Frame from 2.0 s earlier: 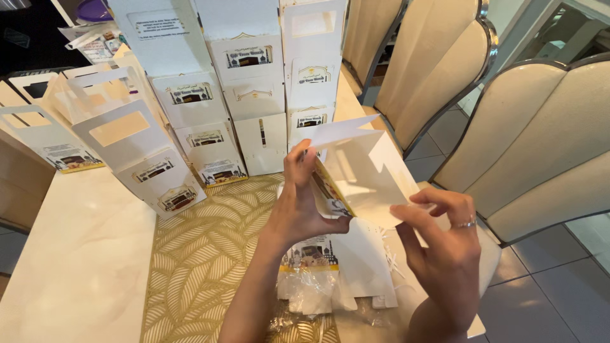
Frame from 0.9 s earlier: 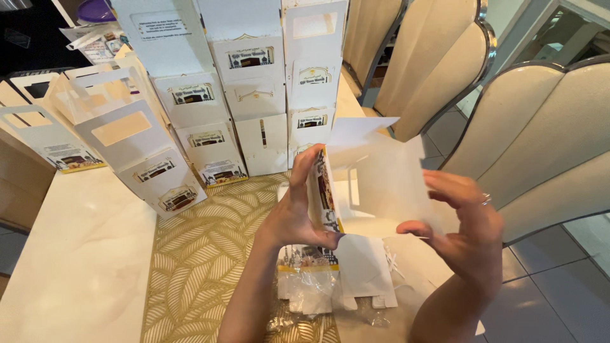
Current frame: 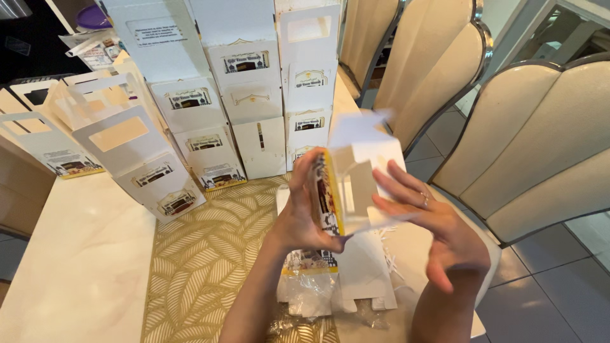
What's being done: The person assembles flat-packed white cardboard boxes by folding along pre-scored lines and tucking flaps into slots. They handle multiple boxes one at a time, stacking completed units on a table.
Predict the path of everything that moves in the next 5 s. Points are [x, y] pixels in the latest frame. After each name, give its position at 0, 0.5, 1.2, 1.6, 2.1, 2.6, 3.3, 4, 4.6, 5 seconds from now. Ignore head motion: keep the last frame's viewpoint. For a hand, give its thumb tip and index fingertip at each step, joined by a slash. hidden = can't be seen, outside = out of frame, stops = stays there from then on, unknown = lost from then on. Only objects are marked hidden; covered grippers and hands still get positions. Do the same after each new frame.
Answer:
white cardboard gift box: [357, 179] [355, 162] [350, 181] [341, 186] [371, 159] [359, 166] [363, 196] [357, 167] [367, 224] [366, 222]
left hand: [349, 245]/[308, 158] [393, 244]/[343, 175] [343, 184]/[341, 169] [324, 182]/[322, 187] [366, 241]/[301, 156] [351, 226]/[292, 177] [350, 244]/[293, 181] [370, 243]/[296, 173] [338, 273]/[316, 165] [338, 256]/[323, 177]
right hand: [445, 291]/[379, 202] [413, 198]/[412, 190] [358, 171]/[364, 148] [346, 154]/[341, 145] [414, 138]/[406, 119] [413, 164]/[411, 152] [384, 249]/[368, 164] [413, 182]/[413, 185] [406, 214]/[414, 209] [388, 227]/[387, 203]

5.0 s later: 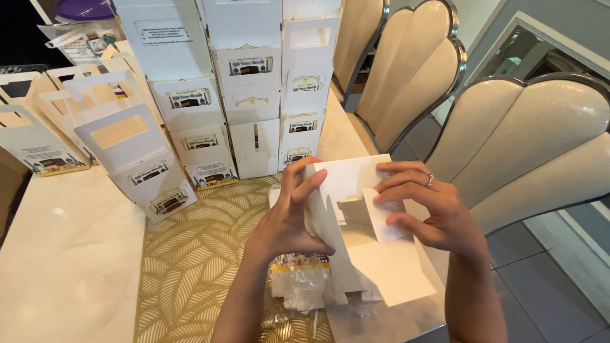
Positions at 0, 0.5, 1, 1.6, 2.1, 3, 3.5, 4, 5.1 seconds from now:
white cardboard gift box: [362, 217] [361, 219] [360, 218] [352, 212] [362, 203] [348, 177] [331, 163] [324, 163] [327, 160]
left hand: [333, 251]/[323, 174] [331, 249]/[322, 173] [332, 245]/[321, 173] [337, 240]/[335, 180] [339, 237]/[326, 166] [350, 215]/[332, 173] [353, 202]/[331, 183] [360, 213]/[334, 194] [360, 208]/[324, 201]
right hand: [383, 222]/[382, 199] [383, 233]/[371, 205] [377, 207]/[367, 203] [370, 203]/[372, 194] [388, 206]/[390, 174] [360, 217]/[372, 210] [369, 194]/[377, 175] [367, 187]/[364, 168] [359, 200]/[370, 174]

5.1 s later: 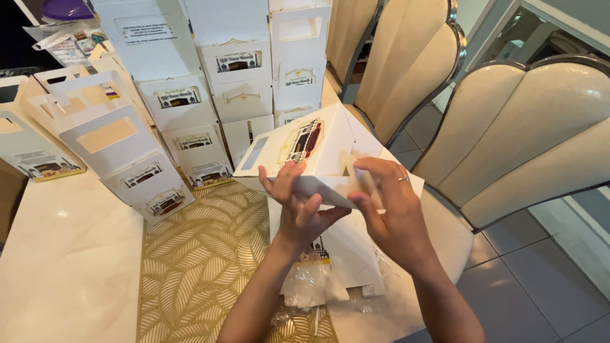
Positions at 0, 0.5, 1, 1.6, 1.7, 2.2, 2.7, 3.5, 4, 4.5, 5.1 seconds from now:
white cardboard gift box: [319, 155] [317, 158] [311, 158] [322, 154] [329, 156] [343, 162] [323, 156] [350, 187] [350, 192] [346, 195] [342, 190]
left hand: [356, 202]/[317, 198] [351, 197]/[324, 203] [336, 187]/[336, 193] [354, 200]/[325, 184] [347, 193]/[324, 183] [354, 195]/[334, 187] [353, 198]/[312, 176] [349, 238]/[339, 171] [344, 240]/[356, 180] [343, 243]/[355, 186] [345, 238]/[354, 178]
right hand: [353, 195]/[364, 168] [362, 181]/[366, 176] [356, 182]/[368, 188] [344, 195]/[345, 188] [338, 197]/[343, 193] [342, 185]/[350, 180] [346, 198]/[351, 197] [377, 181]/[385, 167] [368, 181]/[369, 177] [366, 185]/[368, 180] [363, 184]/[366, 177]

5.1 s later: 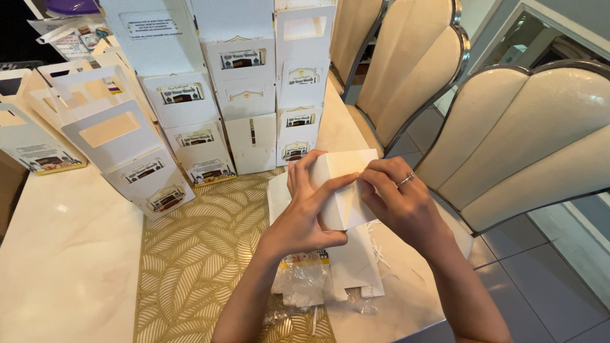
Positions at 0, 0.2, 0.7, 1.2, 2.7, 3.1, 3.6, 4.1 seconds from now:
white cardboard gift box: [343, 189] [344, 188] [358, 189] [345, 179] [341, 169] [344, 166] [352, 176] [322, 191]
left hand: [345, 236]/[355, 177] [347, 236]/[355, 176] [340, 239]/[350, 183] [326, 232]/[326, 163] [340, 223]/[339, 178] [343, 221]/[339, 176] [345, 227]/[320, 155] [265, 148]/[302, 138]
right hand: [364, 183]/[367, 176] [364, 179]/[369, 175] [413, 162]/[417, 162] [382, 195]/[379, 191] [372, 193]/[378, 188] [372, 183]/[391, 179] [376, 213]/[386, 182] [368, 213]/[393, 150]

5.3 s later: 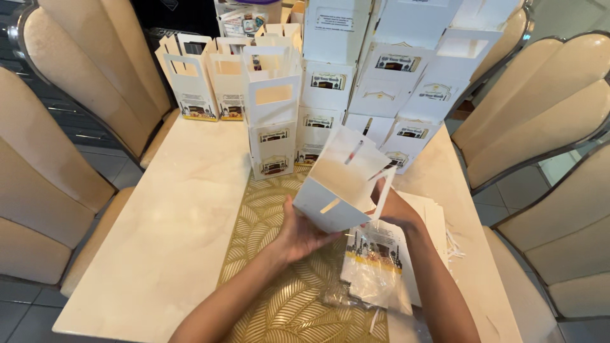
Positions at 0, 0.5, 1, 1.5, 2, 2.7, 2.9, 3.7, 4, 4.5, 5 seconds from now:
white cardboard gift box: [343, 183] [324, 165] [321, 160] stops
white cardboard gift box: [393, 250] [393, 250] [393, 250] [393, 250] [445, 240] [608, 193] [583, 198] [563, 122] [541, 133] [565, 146] [598, 140]
left hand: [285, 192]/[330, 202] [302, 193]/[300, 179] [319, 216]/[303, 196] [425, 264]/[430, 247] [421, 260]/[425, 235] [451, 194]/[445, 171] [472, 203]/[477, 188] [456, 167]/[440, 141] [426, 181]/[439, 163] [432, 207]/[451, 171] [456, 232]/[476, 168]
right hand: [358, 220]/[359, 165] [334, 193]/[340, 170] [378, 192]/[379, 185] [437, 233]/[446, 233] [436, 230]/[449, 224] [579, 212]/[574, 208] [533, 185]/[523, 182] [503, 177]/[511, 163] [452, 189]/[466, 162] [465, 187]/[484, 166] [466, 191]/[488, 171]

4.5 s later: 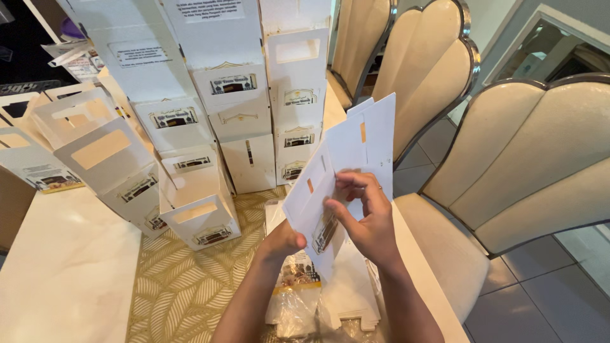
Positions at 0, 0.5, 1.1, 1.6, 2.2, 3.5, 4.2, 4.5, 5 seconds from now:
white cardboard gift box: [341, 176] [352, 172] [358, 191] [358, 200] [346, 170] [320, 165] [364, 198] [366, 208] [347, 219]
left hand: [300, 241]/[328, 184] [319, 268]/[341, 178] [335, 287]/[329, 168] [327, 269]/[303, 159] [343, 253]/[268, 153] [268, 172]/[278, 174] [366, 299]/[369, 223] [364, 273]/[362, 222] [319, 257]/[311, 176]
right hand: [330, 205]/[340, 178] [332, 209]/[345, 182] [341, 214]/[354, 191] [360, 224]/[366, 216] [375, 203]/[383, 197] [362, 243]/[366, 193] [424, 180]/[411, 181] [435, 192]/[418, 195] [412, 270]/[403, 202]

